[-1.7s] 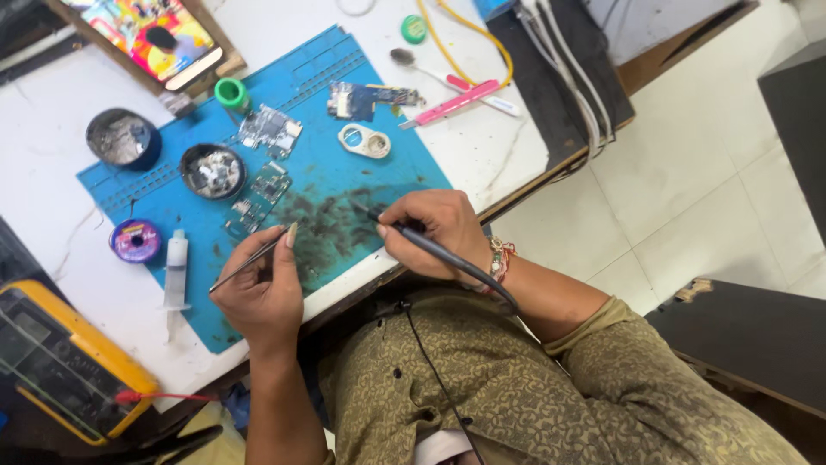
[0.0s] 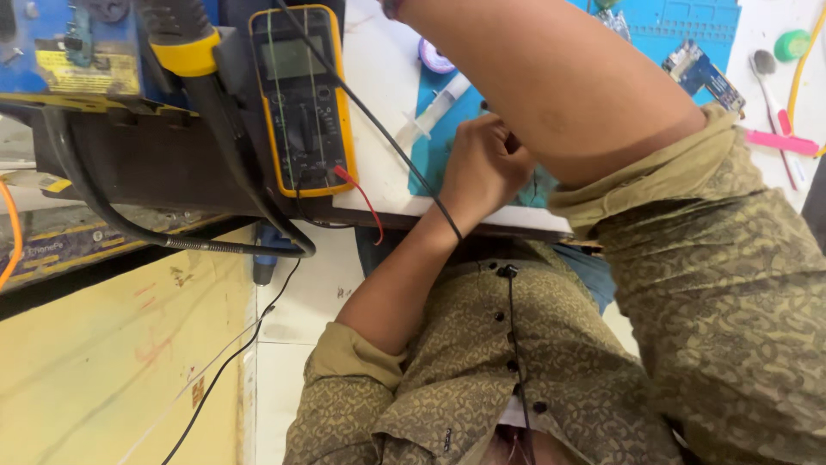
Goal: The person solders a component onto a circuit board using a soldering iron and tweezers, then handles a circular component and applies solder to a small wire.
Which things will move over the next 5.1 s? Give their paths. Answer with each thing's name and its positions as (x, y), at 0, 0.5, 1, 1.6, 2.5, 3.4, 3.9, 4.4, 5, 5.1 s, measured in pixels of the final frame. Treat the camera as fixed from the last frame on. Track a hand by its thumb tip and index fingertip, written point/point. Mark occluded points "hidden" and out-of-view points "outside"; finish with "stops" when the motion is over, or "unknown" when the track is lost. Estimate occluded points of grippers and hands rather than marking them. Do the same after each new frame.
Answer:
metal tweezers: hidden (454, 113) (592, 144) (593, 161) (578, 158) (577, 154) (573, 151) stops
left hand: (539, 134)/(533, 133) (484, 112)/(490, 105) (407, 157)/(421, 138) (271, 232)/(286, 226) (516, 152)/(514, 125) (518, 149)/(512, 119) stops

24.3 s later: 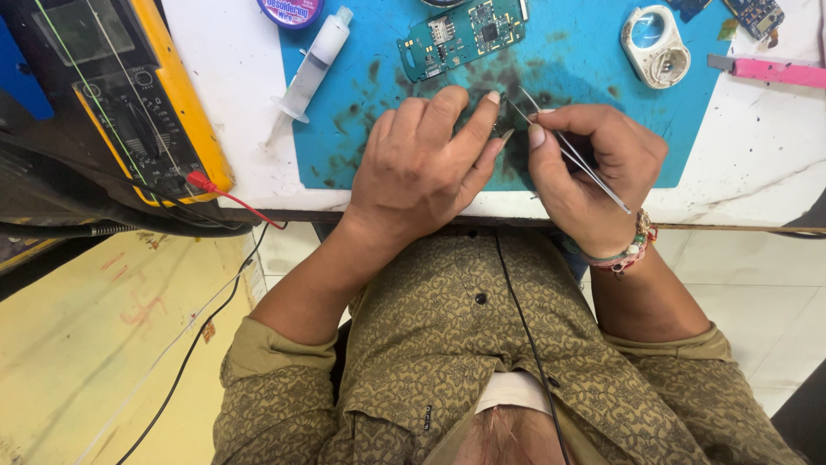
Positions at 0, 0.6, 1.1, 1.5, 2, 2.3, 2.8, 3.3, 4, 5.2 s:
metal tweezers: (572, 154) (568, 146) (570, 149) (568, 149) (570, 151) (568, 147) (570, 150) (569, 150) (569, 148) (612, 104)
right hand: (540, 125)/(549, 125) (539, 120)/(548, 118) (540, 123)/(549, 121) (538, 123)/(547, 121) (538, 124)/(549, 119) (537, 121)/(546, 119) (539, 123)/(548, 121) (538, 121)/(548, 119) (537, 120)/(546, 120) (600, 122)/(645, 96)

